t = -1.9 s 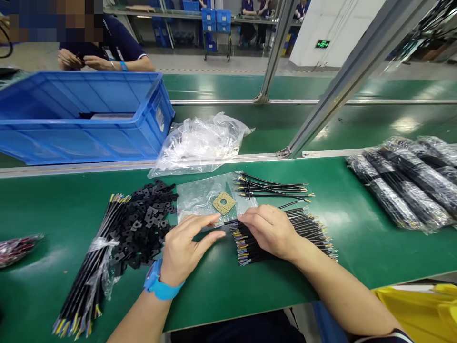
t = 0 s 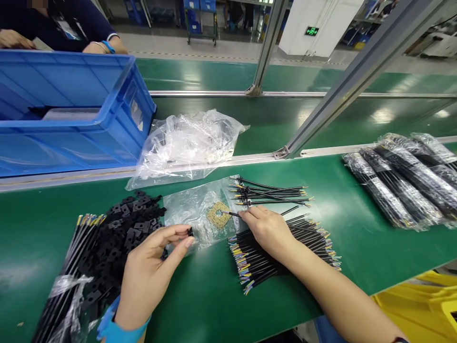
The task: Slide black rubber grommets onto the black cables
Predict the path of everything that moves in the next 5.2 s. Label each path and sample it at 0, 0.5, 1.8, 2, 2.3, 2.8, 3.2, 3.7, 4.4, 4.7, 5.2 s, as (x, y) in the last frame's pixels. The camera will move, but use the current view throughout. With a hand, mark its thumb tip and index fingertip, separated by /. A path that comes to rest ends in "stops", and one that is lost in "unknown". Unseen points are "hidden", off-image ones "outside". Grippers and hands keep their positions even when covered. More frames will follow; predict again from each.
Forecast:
black cable with coloured wire tips: (261, 218) (257, 236) (257, 258) (252, 259) (250, 264) (276, 214) (273, 199) hidden hidden hidden hidden
black rubber grommet: (190, 232) (201, 237) (220, 259) (223, 262) (229, 266) (245, 220) (250, 196) hidden hidden hidden hidden
black cable with coloured wire tips: (284, 212) (284, 212) (284, 212) (284, 212) (284, 212) hidden hidden hidden (273, 224) (261, 221) (262, 223)
black rubber grommet: hidden hidden hidden hidden hidden hidden hidden hidden (182, 230) (188, 229) (193, 229)
left hand: (192, 239)/(188, 231) (203, 238)/(201, 232) (221, 262)/(220, 258) (225, 267)/(224, 263) (231, 269)/(230, 266) (121, 235)/(119, 225) (140, 248)/(145, 241) (153, 244)/(149, 239) (181, 235)/(182, 224) (184, 236)/(186, 225) (188, 236)/(190, 224)
right hand: (248, 216)/(241, 216) (251, 236)/(238, 235) (239, 258)/(234, 255) (239, 262)/(232, 261) (236, 267)/(230, 266) (256, 223)/(249, 222) (261, 198)/(254, 195) (256, 225)/(254, 226) (256, 230)/(256, 233) (248, 218)/(241, 219) (249, 220)/(241, 220)

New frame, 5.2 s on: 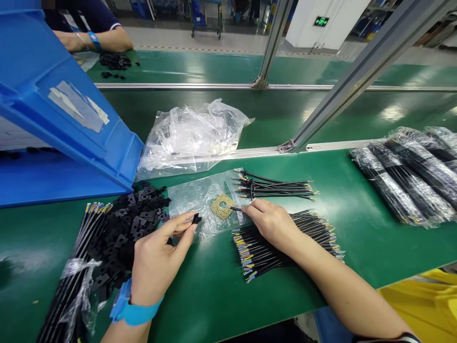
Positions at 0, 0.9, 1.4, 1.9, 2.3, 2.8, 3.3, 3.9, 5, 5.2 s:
black cable with coloured wire tips: (266, 214) (250, 227) (251, 229) (254, 234) (256, 241) (254, 242) (290, 210) (281, 191) hidden hidden
black rubber grommet: (196, 218) (202, 219) (207, 221) (219, 236) (227, 244) (229, 245) (253, 208) (252, 189) hidden hidden
black cable with coloured wire tips: hidden hidden hidden hidden hidden hidden hidden hidden (271, 214) (286, 201)
left hand: (192, 225)/(193, 214) (199, 226)/(200, 213) (203, 229)/(206, 216) (219, 239)/(220, 232) (224, 248)/(230, 242) (226, 247)/(232, 242) (141, 221)/(141, 218) (165, 240)/(161, 238) (187, 226)/(186, 219) (185, 225)/(186, 216)
right hand: (252, 212)/(244, 212) (247, 228)/(226, 222) (249, 231)/(227, 222) (248, 240)/(236, 233) (238, 245)/(233, 244) (234, 246)/(233, 247) (261, 212)/(255, 210) (264, 190)/(255, 189) (260, 212)/(253, 213) (268, 202)/(263, 200)

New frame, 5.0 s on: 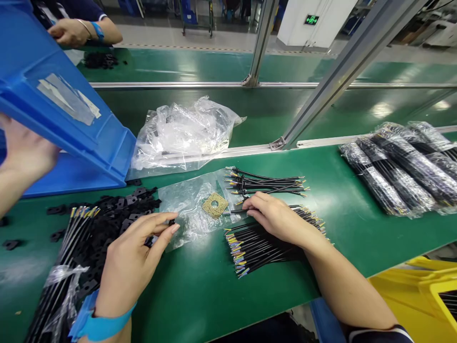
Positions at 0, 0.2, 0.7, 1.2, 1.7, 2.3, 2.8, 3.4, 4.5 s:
black cable with coloured wire tips: (263, 212) (277, 198) (285, 197) (269, 200) (259, 211) (247, 223) (241, 235) (242, 244) (251, 237)
black rubber grommet: (172, 222) (171, 220) (173, 220) (173, 222) (176, 223) (191, 229) (192, 230) (210, 244) (229, 237)
left hand: (176, 226)/(176, 220) (174, 225)/(176, 217) (174, 226)/(175, 220) (176, 227)/(175, 220) (179, 229)/(178, 222) (194, 229)/(190, 225) (197, 231)/(192, 226) (212, 247)/(209, 242) (121, 234)/(114, 212)
right hand: (251, 210)/(245, 211) (259, 200)/(254, 198) (265, 198)/(263, 203) (248, 204)/(240, 194) (243, 208)/(236, 210) (244, 222)/(226, 219) (242, 242)/(220, 232) (235, 247)/(225, 242) (237, 240)/(234, 242)

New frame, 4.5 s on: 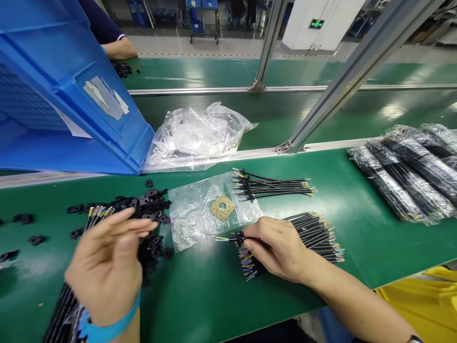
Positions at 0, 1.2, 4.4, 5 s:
black cable with coloured wire tips: (260, 238) (276, 190) hidden hidden
black rubber grommet: (239, 238) (255, 190) hidden hidden
black cable with coloured wire tips: hidden hidden (307, 208) (259, 211)
left hand: (139, 232)/(132, 211) (157, 241)/(158, 239) unknown
right hand: (247, 241)/(243, 243) (271, 192)/(259, 189) (296, 207)/(295, 202) (247, 209)/(241, 209)

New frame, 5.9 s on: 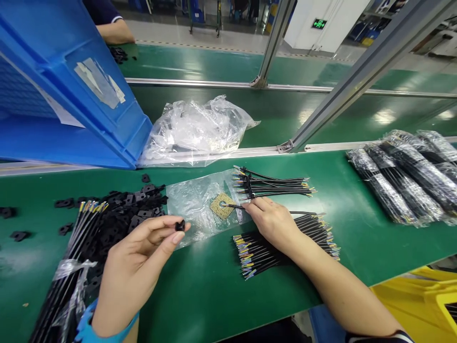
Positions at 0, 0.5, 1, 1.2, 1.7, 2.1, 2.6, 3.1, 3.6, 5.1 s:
black cable with coloured wire tips: (263, 211) (249, 233) (254, 242) (252, 247) (254, 253) (250, 256) (256, 254) (282, 191) hidden hidden
black rubber grommet: (180, 226) (199, 233) (203, 234) (216, 245) (225, 255) (231, 258) (237, 256) (259, 189) hidden hidden
left hand: (181, 230)/(175, 222) (203, 234)/(200, 227) (208, 240)/(202, 230) (220, 250)/(216, 240) (226, 259)/(228, 254) (232, 262)/(232, 252) (220, 273)/(212, 240) (175, 232)/(170, 217) (143, 218)/(147, 211) (194, 223)/(197, 217)
right hand: (253, 209)/(243, 209) (255, 234)/(233, 228) (254, 249)/(232, 242) (249, 254)/(230, 252) (241, 256)/(238, 253) (238, 261)/(233, 257) (248, 256)/(241, 246) (269, 190)/(260, 186) (258, 227)/(256, 227) (255, 215)/(248, 214)

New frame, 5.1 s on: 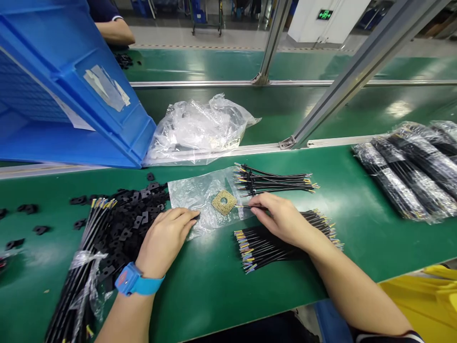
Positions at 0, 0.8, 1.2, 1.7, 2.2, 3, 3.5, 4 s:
black cable with coloured wire tips: (273, 209) (266, 208) (254, 223) (252, 228) (255, 227) (251, 239) (246, 244) (284, 204)
black rubber grommet: (197, 216) (199, 213) (208, 221) (208, 222) (213, 228) (223, 242) (230, 246) (251, 203)
left hand: (196, 218)/(199, 214) (200, 217)/(194, 213) (210, 222)/(206, 217) (211, 225)/(206, 220) (215, 233)/(209, 228) (223, 243)/(221, 240) (230, 246)/(233, 244) unknown
right hand: (254, 210)/(248, 209) (251, 204)/(238, 201) (249, 223)/(233, 220) (251, 234)/(233, 226) (253, 227)/(237, 225) (239, 241)/(234, 240) (232, 246)/(232, 249) (257, 207)/(252, 205)

